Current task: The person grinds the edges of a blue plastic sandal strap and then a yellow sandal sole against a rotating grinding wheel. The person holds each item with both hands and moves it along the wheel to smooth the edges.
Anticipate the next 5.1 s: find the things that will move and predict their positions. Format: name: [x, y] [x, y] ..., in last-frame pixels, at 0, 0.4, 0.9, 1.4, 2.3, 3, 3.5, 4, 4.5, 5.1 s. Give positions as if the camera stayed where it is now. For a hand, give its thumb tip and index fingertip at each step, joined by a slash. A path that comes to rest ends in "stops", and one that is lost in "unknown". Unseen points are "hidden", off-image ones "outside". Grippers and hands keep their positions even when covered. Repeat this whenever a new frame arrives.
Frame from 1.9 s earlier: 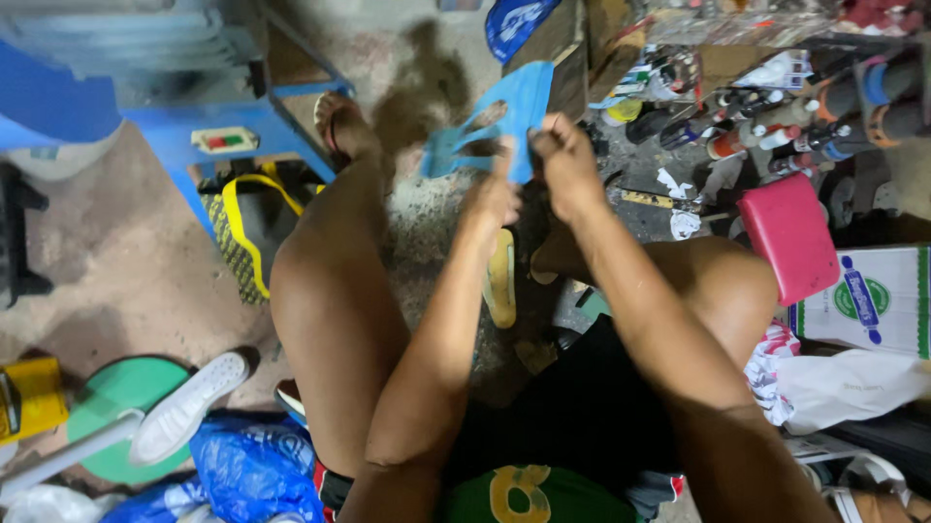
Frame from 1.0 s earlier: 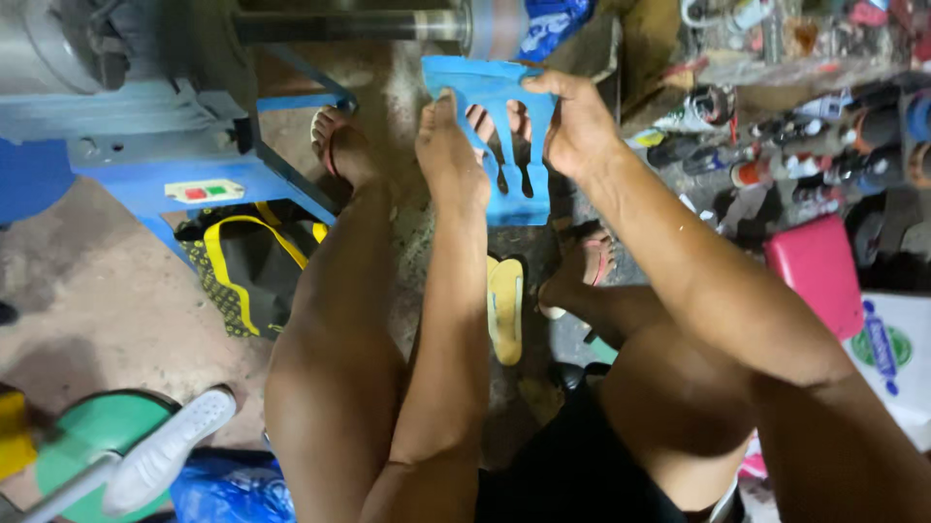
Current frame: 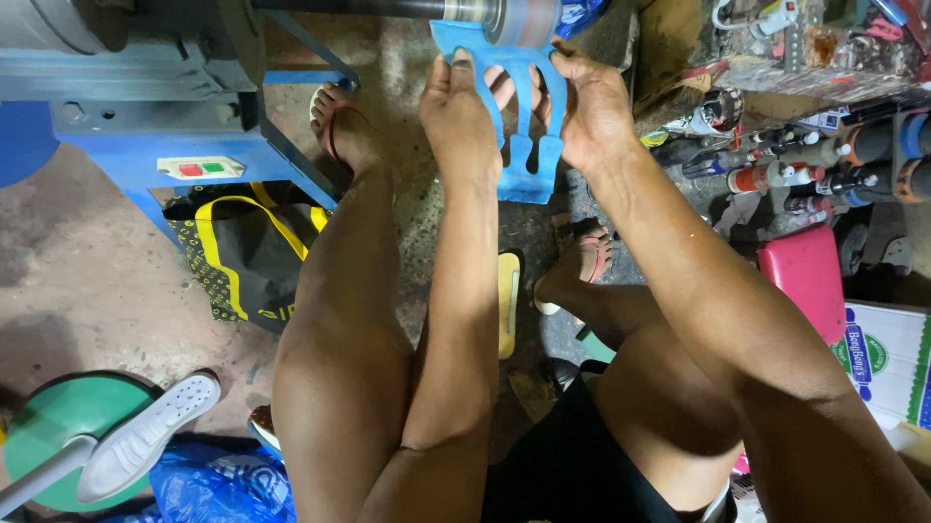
blue plastic sandal strap: [514, 110] [513, 113] [533, 113] [539, 123] [516, 118] [456, 90] [473, 85] [496, 92] [517, 87] [546, 95]
left hand: [461, 54]/[478, 47] [455, 57]/[472, 51] [476, 52]/[495, 41] [495, 64]/[507, 54] [458, 75]/[502, 82] [419, 47]/[419, 59] [430, 61]/[438, 54] [460, 55]/[464, 48] [472, 51]/[482, 43] [503, 63]/[509, 64]
right hand: [557, 51]/[545, 32] [555, 56]/[543, 35] [573, 53]/[561, 29] [587, 80]/[574, 60] [571, 77]/[571, 82] [501, 72]/[495, 60] [522, 76]/[517, 59] [521, 89]/[521, 77] [544, 84]/[543, 74] [571, 94]/[570, 82]

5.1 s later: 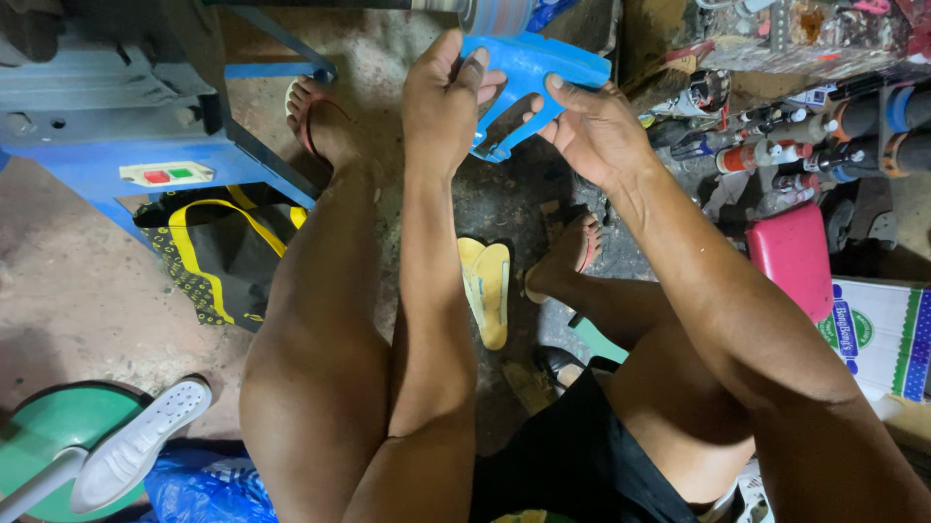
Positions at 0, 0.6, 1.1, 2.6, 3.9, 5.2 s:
blue plastic sandal strap: [527, 84] [544, 108] [547, 99] [444, 397] stops
yellow sandal sole: [495, 295] [495, 295] [495, 295] [490, 260] [510, 254] [437, 31]
left hand: [481, 51]/[487, 51] [488, 68]/[497, 65] [448, 56]/[471, 36] [484, 245]/[467, 247] [450, 180]/[460, 175] [389, 16]/[427, 8]
right hand: [553, 81]/[552, 69] [558, 97]/[552, 77] [545, 81]/[541, 69] [496, 240]/[492, 249] [510, 230]/[492, 212] [454, 77]/[449, 34]

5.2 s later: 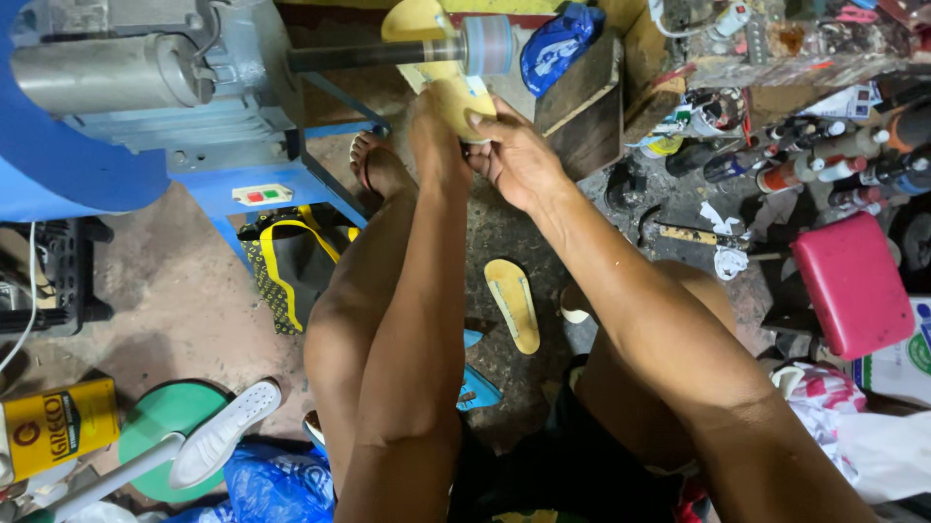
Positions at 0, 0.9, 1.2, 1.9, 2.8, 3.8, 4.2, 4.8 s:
yellow sandal sole: [439, 70] [448, 91] [450, 109] [459, 117] [461, 137] [476, 158] [477, 149] [475, 147]
left hand: [420, 72]/[449, 64] [427, 70]/[438, 64] [432, 94]/[442, 78] [443, 109]/[449, 90] [446, 119]/[452, 107] [457, 140]/[465, 131] [458, 124]/[463, 110] [455, 129]/[462, 118]
right hand: [469, 111]/[468, 82] [454, 100]/[446, 78] [462, 128]/[457, 86] [457, 92]/[448, 67] [459, 97]/[453, 74] [479, 109]/[471, 95] [482, 96]/[463, 93] [475, 94]/[457, 92]

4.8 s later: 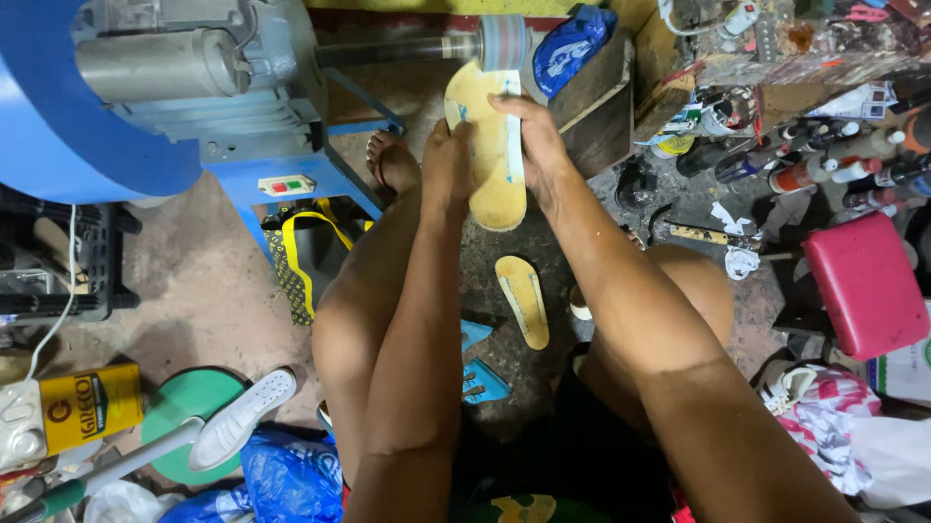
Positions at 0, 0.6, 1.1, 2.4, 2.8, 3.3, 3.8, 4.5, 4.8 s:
yellow sandal sole: [489, 142] [482, 130] [416, 114] [424, 68] [418, 84] [437, 89] [430, 54] [449, 57] [440, 57]
left hand: [470, 125]/[477, 115] [462, 157]/[476, 143] [420, 110]/[443, 101] [431, 76]/[448, 67] [435, 79]/[456, 78] [439, 95]/[454, 86] [449, 80]/[473, 74] [443, 77]/[462, 63] [444, 78]/[460, 61]
right hand: [490, 91]/[472, 90] [518, 90]/[507, 84] [457, 74]/[457, 54] [475, 77]/[468, 59] [475, 78]/[470, 56] [481, 98]/[475, 75] [481, 84]/[474, 54] stops

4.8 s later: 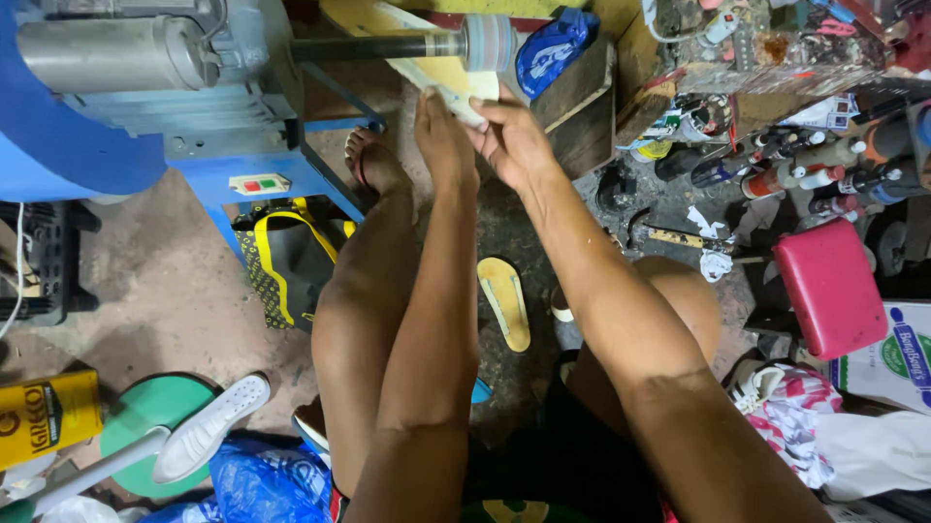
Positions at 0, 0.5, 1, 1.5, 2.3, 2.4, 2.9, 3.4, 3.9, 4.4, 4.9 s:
yellow sandal sole: [422, 55] [449, 65] [466, 36] [477, 50] [458, 41] [459, 45] [440, 71] [425, 51] [437, 79] [432, 63] [446, 90]
left hand: [426, 77]/[442, 60] [440, 92]/[461, 83] [437, 64]/[476, 65] [446, 77]/[482, 77] [423, 68]/[456, 59] [425, 77]/[455, 65] [418, 91]/[442, 77] [417, 83]/[436, 64] [430, 98]/[439, 85] [413, 85]/[425, 64] [425, 107]/[432, 85]
right hand: [464, 89]/[457, 56] [485, 108]/[478, 86] [472, 70]/[471, 49] [481, 95]/[479, 71] [456, 79]/[455, 44] [461, 95]/[459, 54] [455, 90]/[449, 73] [459, 89]/[451, 54] [459, 100]/[460, 83] [457, 78]/[451, 76] [466, 101]/[459, 84]

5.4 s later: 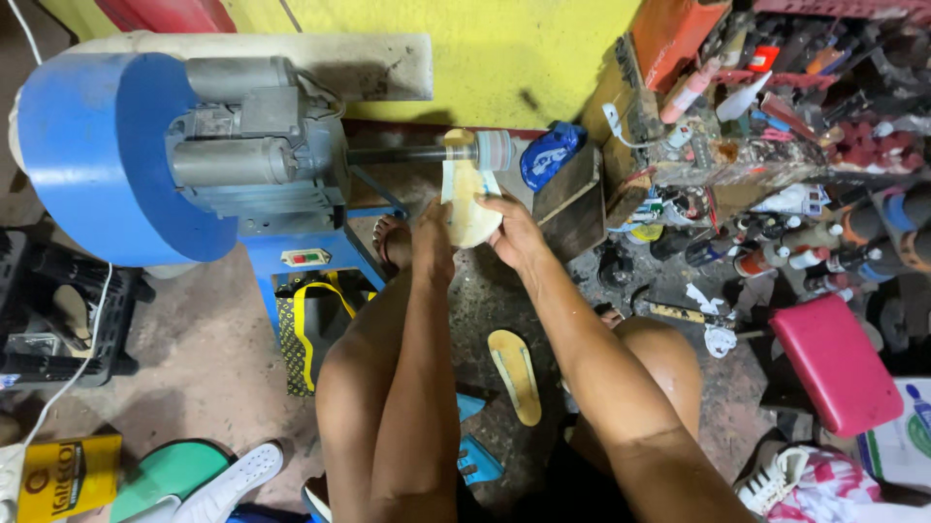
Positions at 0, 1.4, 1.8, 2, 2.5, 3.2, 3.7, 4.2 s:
yellow sandal sole: [468, 189] [489, 170] [491, 189] [489, 188] [476, 170] [478, 183] [471, 163] [479, 189]
left hand: [448, 199]/[456, 184] [455, 165]/[477, 160] [460, 186]/[481, 175] [456, 175]/[481, 166] [446, 161]/[469, 150] [449, 177]/[473, 164] [438, 163]/[459, 159] [451, 185]/[469, 168]
right hand: [473, 186]/[465, 167] [483, 172]/[475, 160] [492, 204]/[483, 188] [486, 195]/[477, 179] [479, 167]/[468, 161] [482, 189]/[474, 177] [472, 170]/[466, 158] [483, 204]/[479, 185]

